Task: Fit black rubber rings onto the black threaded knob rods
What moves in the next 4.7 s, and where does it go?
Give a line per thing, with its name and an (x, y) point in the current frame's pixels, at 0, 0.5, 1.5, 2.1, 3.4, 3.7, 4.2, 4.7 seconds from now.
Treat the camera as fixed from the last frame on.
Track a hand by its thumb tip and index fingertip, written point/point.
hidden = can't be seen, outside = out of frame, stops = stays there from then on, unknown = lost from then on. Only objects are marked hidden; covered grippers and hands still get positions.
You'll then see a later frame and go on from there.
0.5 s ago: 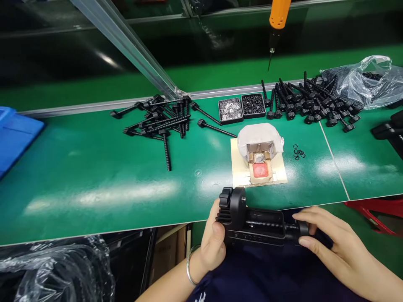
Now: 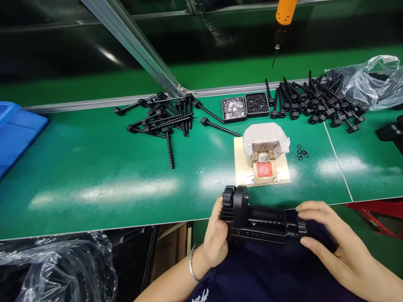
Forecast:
black plastic clamp bracket with knobs: (258, 221) (258, 221) (257, 225) (256, 225) (328, 204) (295, 182) (277, 160) (280, 142)
left hand: (215, 220)/(235, 194) (216, 223)/(236, 196) (217, 228)/(235, 199) (217, 227)/(234, 197) (241, 300)/(238, 195) (261, 197)/(239, 125) (282, 178)/(273, 123) (284, 193)/(273, 140)
right hand: (303, 238)/(297, 217) (301, 238)/(295, 214) (294, 238)/(293, 221) (291, 237)/(287, 221) (284, 189)/(328, 140) (270, 186)/(286, 165) (269, 167)/(261, 150) (254, 100)/(253, 105)

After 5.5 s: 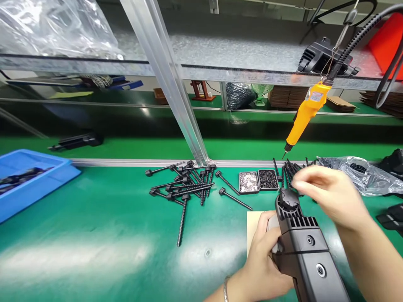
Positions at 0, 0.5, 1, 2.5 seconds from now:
black plastic clamp bracket with knobs: (305, 247) (306, 254) (308, 247) (310, 255)
small silver washer: (293, 185) (308, 235) (311, 240) (311, 240)
small black screw: hidden hidden (272, 177) (310, 241)
left hand: (305, 268)/(301, 229) (308, 265)/(302, 234) (312, 278)/(299, 233) (307, 268)/(300, 237)
right hand: (284, 183)/(287, 186) (304, 234)/(315, 243) (272, 176)/(274, 178) (311, 245)/(320, 264)

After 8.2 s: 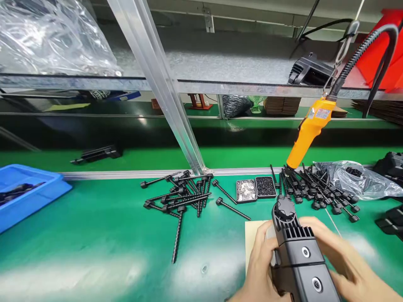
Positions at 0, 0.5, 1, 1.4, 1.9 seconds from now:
black plastic clamp bracket with knobs: (299, 256) (307, 246) (324, 298) outside outside
small silver washer: (305, 252) (310, 287) outside outside outside
small black screw: (305, 252) (310, 287) outside outside outside
right hand: (310, 260)/(295, 224) (306, 263)/(288, 254) outside/(317, 298) outside outside

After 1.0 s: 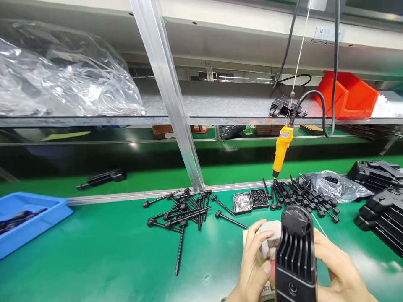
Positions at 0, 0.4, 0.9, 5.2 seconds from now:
black plastic clamp bracket with knobs: (296, 256) (320, 288) (326, 301) hidden
small silver washer: (293, 288) outside outside hidden
small black screw: (293, 288) outside outside hidden
right hand: (295, 268)/(290, 252) (313, 294)/(309, 278) outside/(309, 287) (302, 231)/(303, 234)

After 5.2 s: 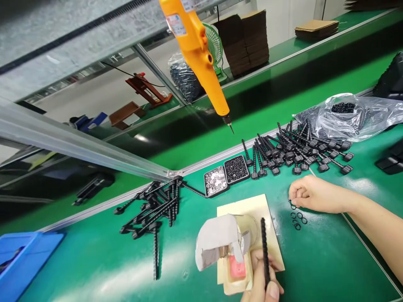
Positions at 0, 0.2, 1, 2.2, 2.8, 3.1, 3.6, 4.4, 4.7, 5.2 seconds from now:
black rubber ring: (292, 204) (286, 199) (297, 237) (278, 272) (276, 265) (277, 268) (281, 264) hidden hidden hidden
right hand: (291, 205)/(294, 206) (286, 204)/(288, 202) (297, 281)/(284, 258) (285, 271)/(283, 279) (276, 282)/(271, 260) (270, 275)/(283, 264) (281, 270)/(274, 260) unknown

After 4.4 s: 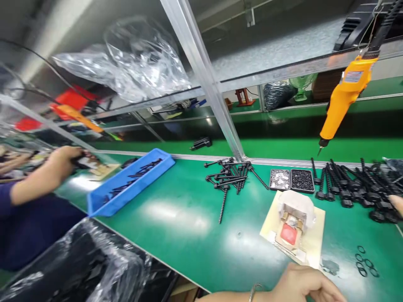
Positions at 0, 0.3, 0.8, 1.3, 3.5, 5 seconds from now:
black threaded knob rod: (259, 178) (259, 178) (261, 178) hidden (364, 278) outside
black rubber ring: hidden hidden (360, 245) (361, 244) (359, 279) (347, 284)
left hand: outside (242, 183)/(245, 184) (256, 170)/(259, 170) unknown

